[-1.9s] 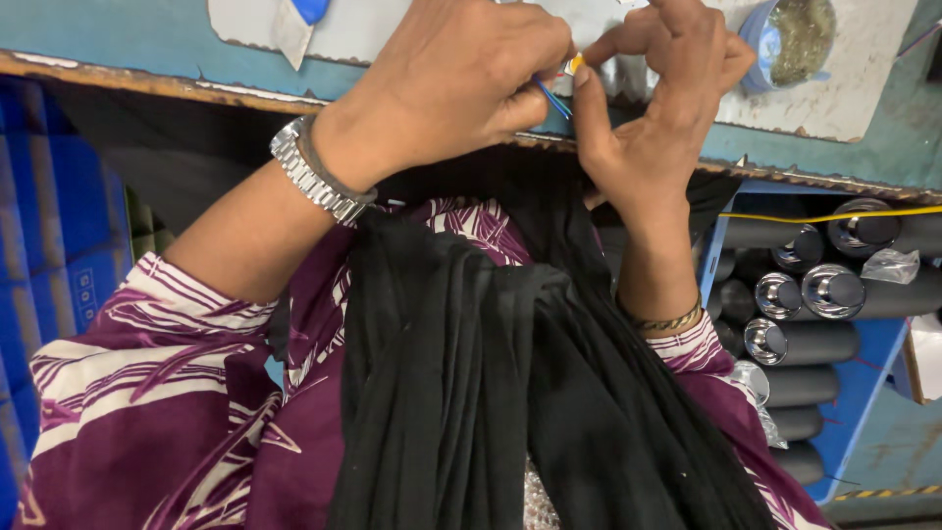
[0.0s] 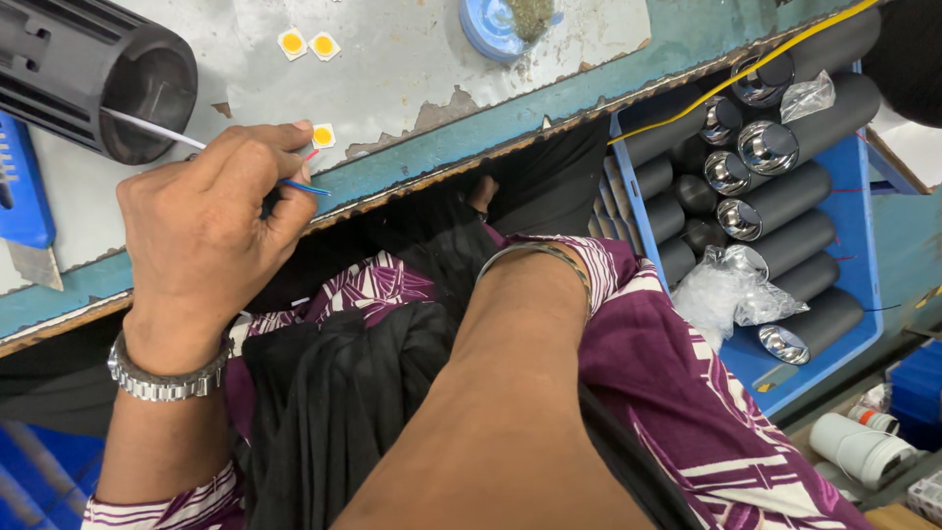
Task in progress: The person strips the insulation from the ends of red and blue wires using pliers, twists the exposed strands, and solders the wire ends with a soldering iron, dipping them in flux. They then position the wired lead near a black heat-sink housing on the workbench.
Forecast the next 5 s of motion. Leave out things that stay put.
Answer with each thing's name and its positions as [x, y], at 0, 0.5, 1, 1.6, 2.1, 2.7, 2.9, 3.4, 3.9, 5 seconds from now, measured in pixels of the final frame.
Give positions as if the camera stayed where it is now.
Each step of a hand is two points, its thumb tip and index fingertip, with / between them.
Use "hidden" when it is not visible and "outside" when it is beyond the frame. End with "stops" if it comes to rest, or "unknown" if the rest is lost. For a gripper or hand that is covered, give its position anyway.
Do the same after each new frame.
yellow and blue soldering iron: hidden outside outside [862, 58] outside outside outside outside outside outside
square white and yellow LED chip: [322, 135] [326, 139] [328, 138] [331, 138] [334, 133] [342, 143] [344, 144] [344, 143] [341, 138] [337, 135]
white cable with red and blue wire ends: [184, 140] [200, 145] [204, 146] [211, 145] [219, 138] [226, 153] [230, 157] [230, 155] [231, 147] [224, 140]
left hand: [289, 166]/[278, 174] [309, 176]/[291, 170] [309, 175]/[291, 173] [313, 175]/[295, 169] [320, 168]/[306, 156] [323, 184]/[304, 181] [327, 187]/[303, 185] [328, 185]/[309, 174] [328, 177]/[307, 170] [321, 172]/[306, 163]
right hand: outside outside outside [890, 74]/[858, 75] outside outside outside outside outside outside

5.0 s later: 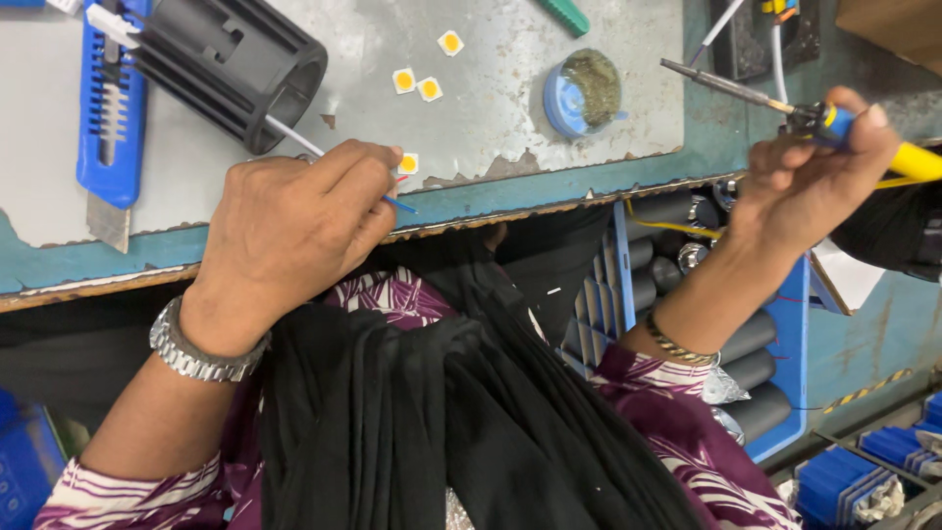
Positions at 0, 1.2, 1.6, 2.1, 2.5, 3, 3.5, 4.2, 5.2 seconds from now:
yellow and blue soldering iron: [839, 128] [817, 140] [827, 135] [694, 207] [657, 203] [642, 205] [650, 217] [633, 217] [645, 184]
square white and yellow LED chip: [408, 163] [412, 162] [415, 158] [417, 156] [421, 154] [422, 153] [422, 152] [426, 152] hidden
white cable with red and blue wire ends: [306, 144] [315, 143] [323, 136] [327, 136] [330, 132] [331, 131] [333, 131] [339, 129] [340, 125]
left hand: [383, 192]/[374, 181] [395, 194]/[385, 171] [395, 194]/[382, 171] [399, 192]/[380, 171] [400, 190]/[384, 173] [398, 186]/[385, 175] [403, 188]/[385, 176] [409, 191]/[390, 175] [408, 183]/[391, 173]
right hand: [880, 124]/[833, 118] [860, 124]/[827, 137] [876, 168]/[829, 151] [692, 198]/[699, 171] [625, 190]/[626, 169] [600, 194]/[605, 171] [599, 204]/[614, 176] [573, 199]/[586, 178] [597, 176]/[601, 151]

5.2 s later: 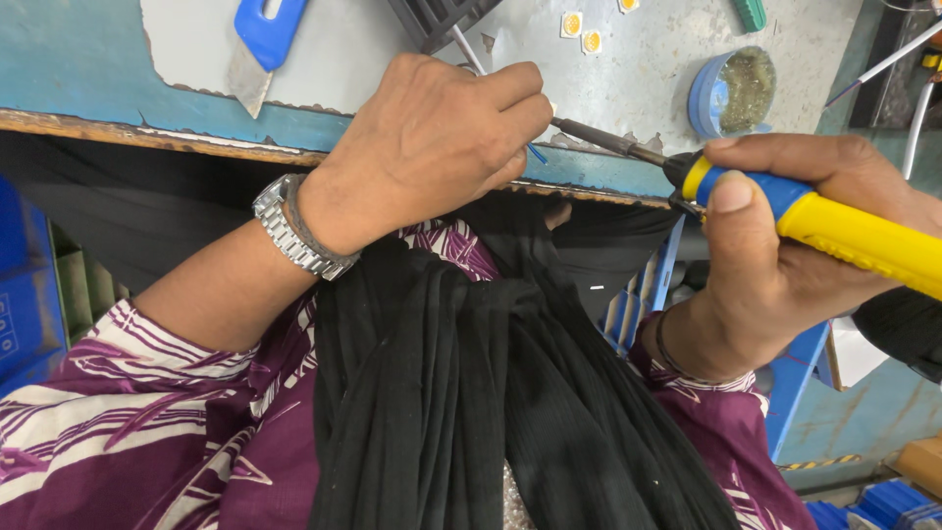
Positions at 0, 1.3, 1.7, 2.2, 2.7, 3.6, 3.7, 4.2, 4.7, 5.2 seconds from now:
yellow and blue soldering iron: [780, 205] [788, 204] [782, 198] [795, 201] [763, 199] [739, 217] [732, 219] [808, 237] [797, 236] [783, 221]
square white and yellow LED chip: hidden [554, 107] [552, 108] [546, 113] [545, 116] [533, 121] [531, 123] [533, 117] stops
white cable with red and blue wire ends: [474, 59] [474, 55] [472, 55] [463, 49] [459, 50] [440, 54] [440, 54] [444, 52] [466, 65] [467, 63]
left hand: [517, 139]/[509, 122] [516, 136]/[508, 120] [515, 137]/[511, 118] [509, 134]/[490, 126] [508, 140]/[496, 126] [494, 147]/[477, 136] [492, 149]/[476, 137] [500, 144]/[483, 128] [505, 156]/[506, 128] [505, 151]/[508, 122]
right hand: [733, 183]/[739, 160] [745, 179]/[750, 155] [722, 173]/[731, 153] [709, 164]/[719, 148] [696, 171]/[704, 163] [678, 182]/[679, 168] [674, 185]/[674, 169] [760, 207]/[754, 192] [754, 206]/[755, 194] [729, 193]/[733, 180]

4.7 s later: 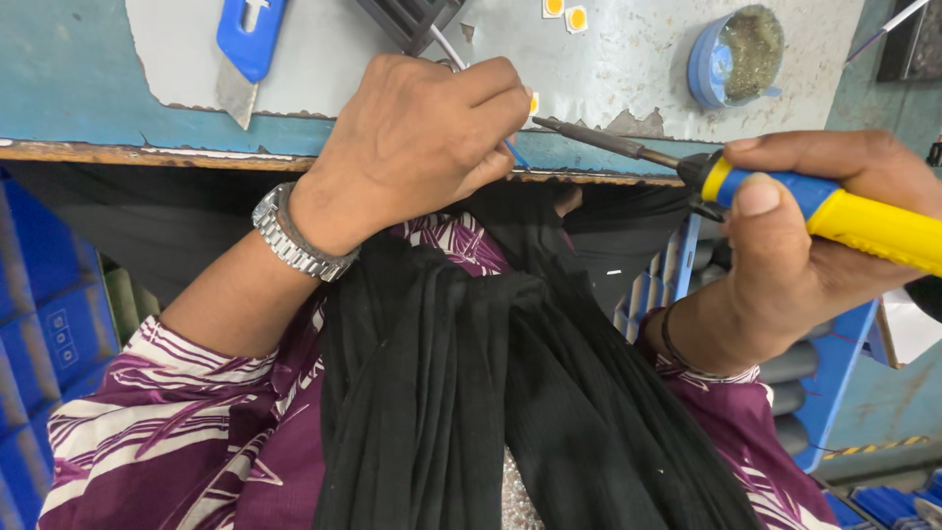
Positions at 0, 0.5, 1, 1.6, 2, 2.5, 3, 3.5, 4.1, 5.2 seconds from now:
yellow and blue soldering iron: [810, 203] [792, 188] [784, 184] [794, 184] [793, 182] [791, 182] [815, 186] [832, 183] [732, 118] [610, 88]
square white and yellow LED chip: [533, 103] [534, 103] [534, 102] [535, 101] [536, 102] [535, 100] [536, 101] [533, 101] [523, 87] [516, 121]
white cable with red and blue wire ends: [455, 56] [455, 53] [456, 54] [458, 52] [459, 53] [457, 50] [458, 52] [451, 42] [428, 20] [421, 2]
left hand: [503, 144]/[499, 115] [501, 139]/[501, 109] [503, 139]/[497, 112] [504, 138]/[496, 112] [506, 141]/[500, 113] [504, 140]/[500, 110] [504, 139]/[499, 112] [506, 134]/[484, 117] [482, 114]/[474, 112] [496, 78]/[487, 68]
right hand: [760, 175]/[763, 161] [731, 163]/[738, 149] [724, 156]/[735, 144] [735, 154]/[741, 144] [736, 154]/[741, 142] [731, 153]/[739, 140] [762, 154]/[763, 143] [799, 156]/[802, 139] [691, 124]/[758, 55] [531, 117]/[581, 85]

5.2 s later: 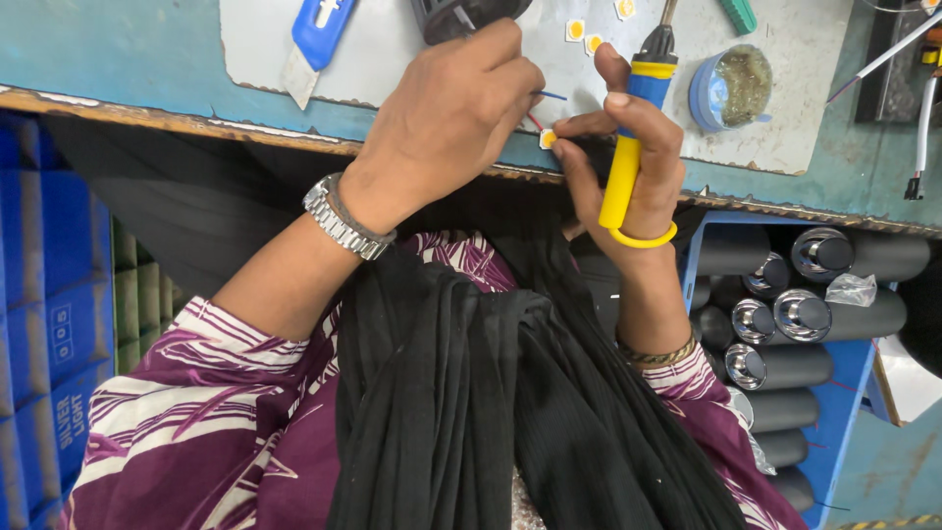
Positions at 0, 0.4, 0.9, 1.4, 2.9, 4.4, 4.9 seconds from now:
yellow and blue soldering iron: [640, 110] [621, 117] [640, 113] [789, 147] [756, 115] [767, 113] [764, 110]
square white and yellow LED chip: [548, 138] [548, 141] [553, 141] [564, 154] [569, 166] stops
small blue flux cup: [730, 88] [730, 88] [730, 88] [730, 88] [632, 123] [640, 117] [639, 114]
white cable with red and blue wire ends: [468, 24] [539, 70] [491, 16] [498, 21] [508, 19] [511, 27] [511, 28]
left hand: [531, 97]/[524, 87] [548, 77]/[545, 65] [541, 95]/[546, 80] [560, 97]/[557, 86] [570, 114]/[544, 106] [563, 118]/[542, 113] [561, 120]/[544, 113]
right hand: [560, 138]/[616, 102] [545, 145]/[604, 103] [569, 139]/[614, 111] [656, 144]/[776, 135] [592, 179]/[752, 106] [601, 172]/[768, 102] [595, 175]/[765, 102]

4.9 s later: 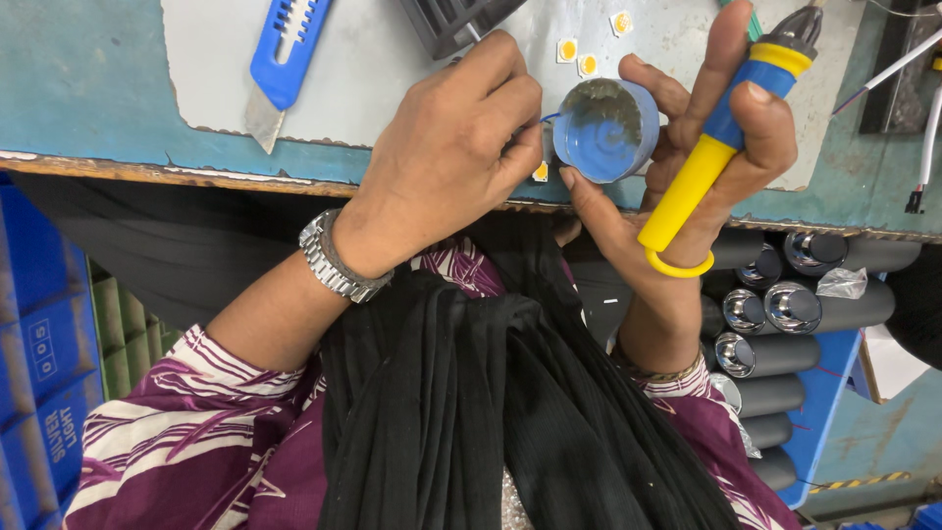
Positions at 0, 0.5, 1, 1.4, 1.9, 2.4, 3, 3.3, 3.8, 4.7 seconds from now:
yellow and blue soldering iron: [732, 121] [786, 125] [777, 164] [646, 137] [654, 134] [632, 125] [621, 110] [638, 100] [642, 72] [642, 76]
square white and yellow LED chip: [540, 172] [542, 169] [546, 136] hidden hidden hidden [536, 128] [529, 134] [522, 111] [525, 106]
small blue flux cup: [605, 130] [665, 118] [705, 88] stops
white cable with red and blue wire ends: [477, 32] [472, 30] [511, 82] [542, 89] [545, 90] [550, 85] [545, 52] [531, 54] [529, 87] [453, 0]
left hand: [532, 125]/[514, 120] [539, 127]/[515, 122] [533, 85]/[517, 82] [530, 59]/[526, 43] [531, 59]/[520, 48] [538, 53]/[531, 37] [538, 69]/[525, 54] [519, 67]/[507, 66] [516, 95]/[509, 82] [507, 105]/[494, 95]
right hand: [569, 177]/[730, 118] [614, 165]/[804, 111] [626, 162]/[777, 146] [556, 141]/[627, 130] [579, 132]/[639, 117] [549, 127]/[606, 104] [538, 141]/[597, 98] [545, 140]/[625, 92] [530, 111]/[640, 44] [536, 102]/[644, 49]

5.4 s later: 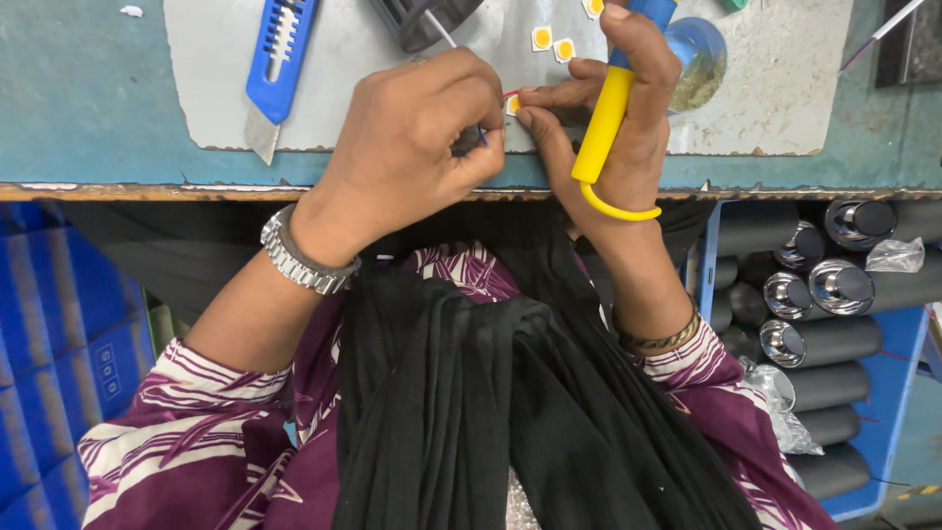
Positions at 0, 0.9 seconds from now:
yellow and blue soldering iron: [621, 66] [618, 94]
white cable with red and blue wire ends: [443, 32] [455, 49]

